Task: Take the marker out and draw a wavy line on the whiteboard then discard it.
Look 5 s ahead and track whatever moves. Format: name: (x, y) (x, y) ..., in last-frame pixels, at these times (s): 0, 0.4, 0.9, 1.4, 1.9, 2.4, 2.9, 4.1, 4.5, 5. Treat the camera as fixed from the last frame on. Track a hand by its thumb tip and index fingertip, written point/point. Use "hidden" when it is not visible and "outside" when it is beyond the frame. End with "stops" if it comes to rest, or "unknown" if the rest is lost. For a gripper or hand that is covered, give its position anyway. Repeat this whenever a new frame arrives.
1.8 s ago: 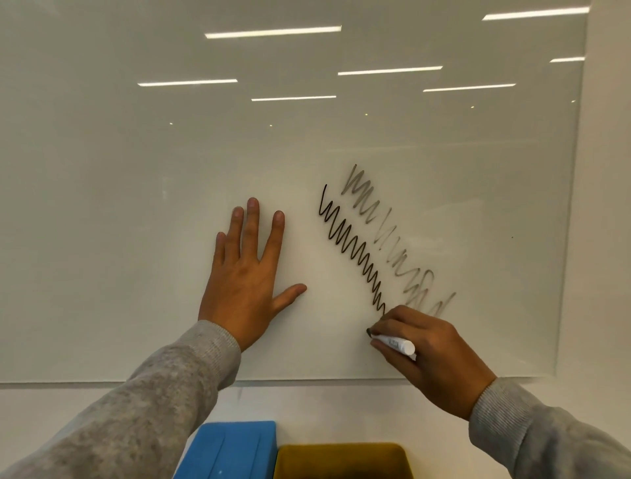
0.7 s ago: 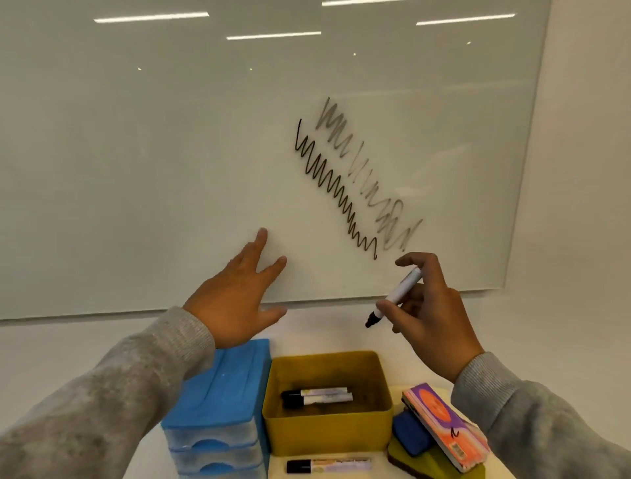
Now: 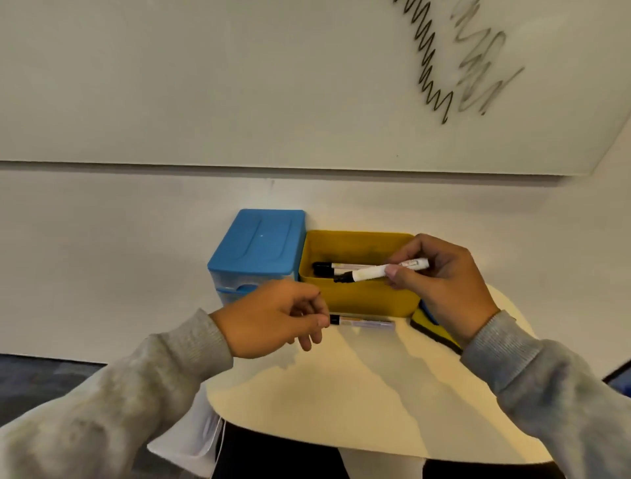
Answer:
white marker with black tip: (382, 271) (341, 290) (319, 303) (230, 350) (149, 394) (184, 393) hidden hidden hidden hidden
left hand: (327, 316)/(327, 323) (328, 289)/(343, 292) (316, 293)/(317, 302) (239, 347)/(235, 345) (166, 382)/(153, 391) (192, 382)/(179, 399) (189, 417)/(183, 411) (328, 275)/(323, 279) (336, 226)/(338, 232) (336, 226)/(334, 235)
right hand: (388, 268)/(391, 266) (354, 306)/(351, 294) (339, 327)/(332, 307) (276, 379)/(263, 363) (243, 381)/(236, 368) (241, 383)/(233, 372) (239, 378)/(231, 370) (350, 266)/(346, 269) (360, 280)/(357, 271) (349, 277)/(353, 273)

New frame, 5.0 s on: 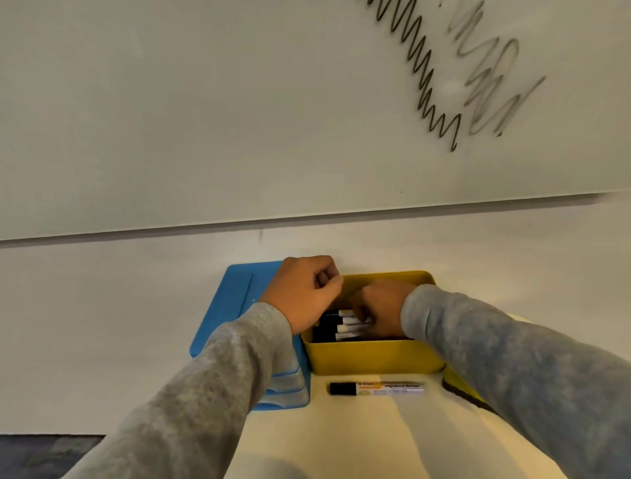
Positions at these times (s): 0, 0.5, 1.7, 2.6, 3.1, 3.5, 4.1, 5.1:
white marker with yellow label: hidden hidden hidden (380, 278) (395, 255) (429, 24) outside outside
left hand: (338, 276)/(338, 288) (337, 278)/(336, 289) (338, 277)/(336, 288) (336, 274)/(340, 272) (339, 266)/(346, 263) (318, 36)/outside (338, 25)/outside (329, 45)/outside
right hand: (361, 328)/(365, 322) (368, 329)/(367, 332) (364, 332)/(364, 330) (370, 279)/(375, 283) (385, 259)/(383, 245) (398, 29)/(407, 23) outside outside

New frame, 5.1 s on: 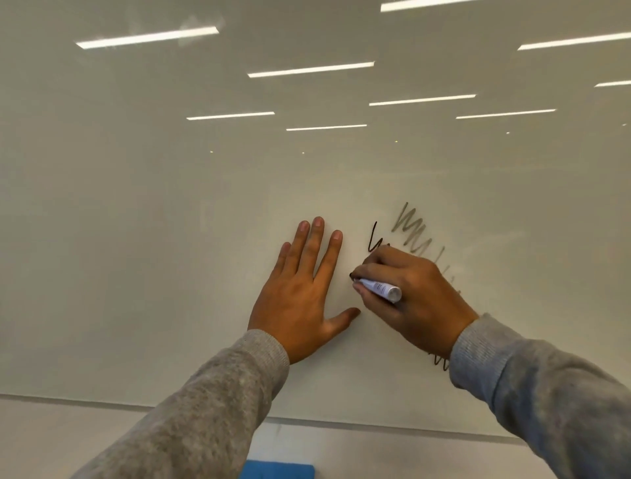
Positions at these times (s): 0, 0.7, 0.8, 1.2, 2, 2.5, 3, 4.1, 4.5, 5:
white marker with yellow label: (377, 287) (400, 310) (405, 312) (410, 341) (420, 393) (435, 364) (434, 370) outside outside outside
left hand: (359, 303)/(332, 231) (358, 311)/(332, 237) (359, 312)/(332, 238) (362, 321)/(335, 255) (359, 335)/(333, 271) (358, 337)/(336, 273) (357, 345)/(336, 273) outside outside outside
right hand: (354, 286)/(349, 278) (375, 304)/(371, 294) (380, 309)/(376, 297) (386, 334)/(382, 322) (397, 384)/(390, 376) (413, 359)/(408, 354) (417, 367)/(419, 369) outside outside outside

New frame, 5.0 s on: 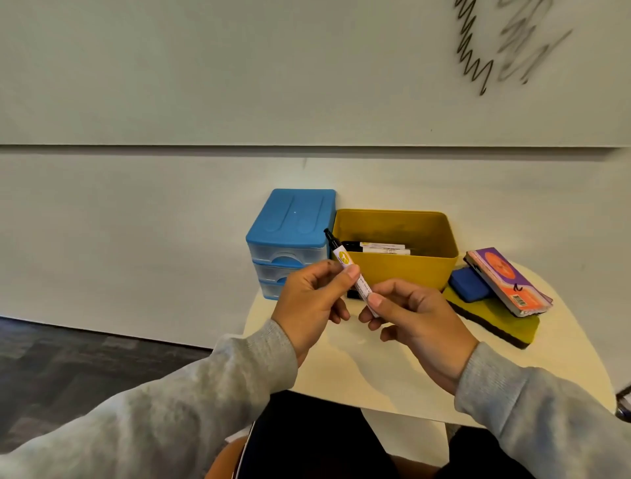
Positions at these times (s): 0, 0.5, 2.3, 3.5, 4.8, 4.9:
white marker with yellow label: (351, 271) (309, 300) hidden hidden hidden hidden
left hand: (353, 269)/(359, 273) (321, 290)/(314, 294) (244, 372)/(238, 368) (347, 187)/(357, 189) (369, 203)/(373, 191) (382, 202)/(381, 193)
right hand: (369, 297)/(361, 298) (352, 336)/(359, 347) (293, 340)/(285, 333) (388, 236)/(382, 235) (411, 206)/(413, 210) (417, 194)/(417, 199)

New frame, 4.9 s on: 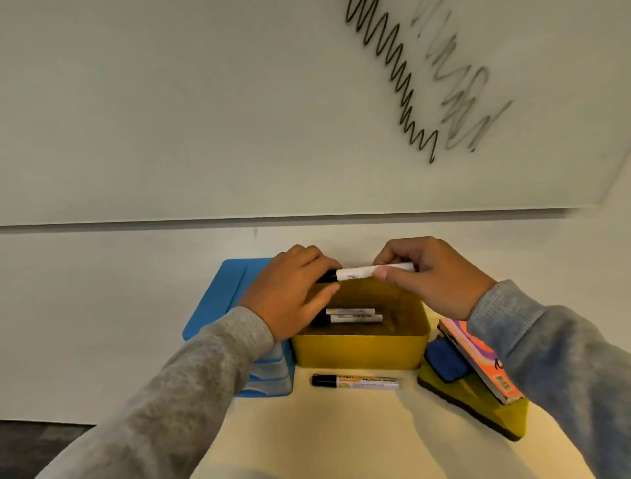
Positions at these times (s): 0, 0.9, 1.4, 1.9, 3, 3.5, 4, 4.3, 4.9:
white marker with barcode: (367, 272) (509, 33) outside outside outside (380, 4) (392, 43) (392, 84) (417, 102)
black marker cap: (326, 277) (435, 100) (380, 94) (319, 87) (279, 33) (276, 36) (276, 41) (276, 42) (275, 47)
left hand: (338, 281)/(338, 267) (469, 88)/(435, 162) (409, 35)/(394, 123) (318, 28)/(307, 128) (279, 34)/outside (276, 33)/outside (277, 40)/outside (277, 41)/outside (278, 41)/outside
right hand: (375, 271)/(376, 277) (481, 17)/(458, 67) outside/(421, 14) outside outside (337, 8)/outside (351, 44)/(354, 30) (356, 78)/(355, 66) (380, 98)/(380, 88)

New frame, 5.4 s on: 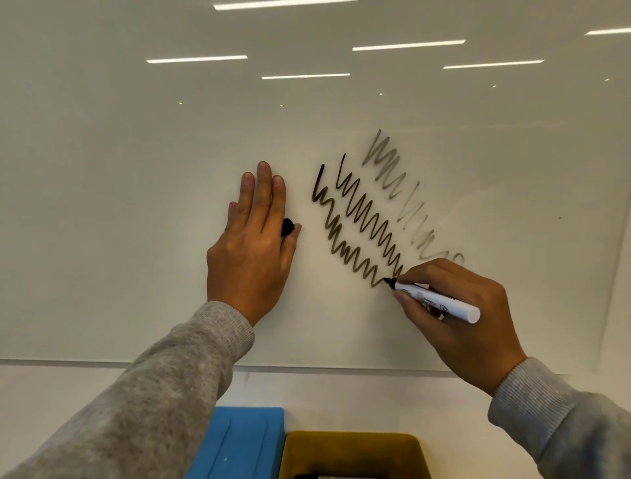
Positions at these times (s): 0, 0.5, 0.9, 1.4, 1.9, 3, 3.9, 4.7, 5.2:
white marker with barcode: (433, 299) (444, 326) (450, 332) (394, 281) (401, 295) outside outside outside outside
black marker cap: (287, 227) (287, 228) (286, 230) (285, 232) (274, 291) outside outside outside outside
left hand: (291, 226)/(271, 180) (290, 227)/(271, 180) (289, 229)/(270, 181) (289, 230)/(269, 185) (281, 288)/(290, 267) outside outside outside outside
right hand: (398, 294)/(397, 285) (413, 321)/(410, 314) (416, 328)/(415, 323) (361, 275)/(359, 273) (367, 313)/(425, 249) outside outside outside outside

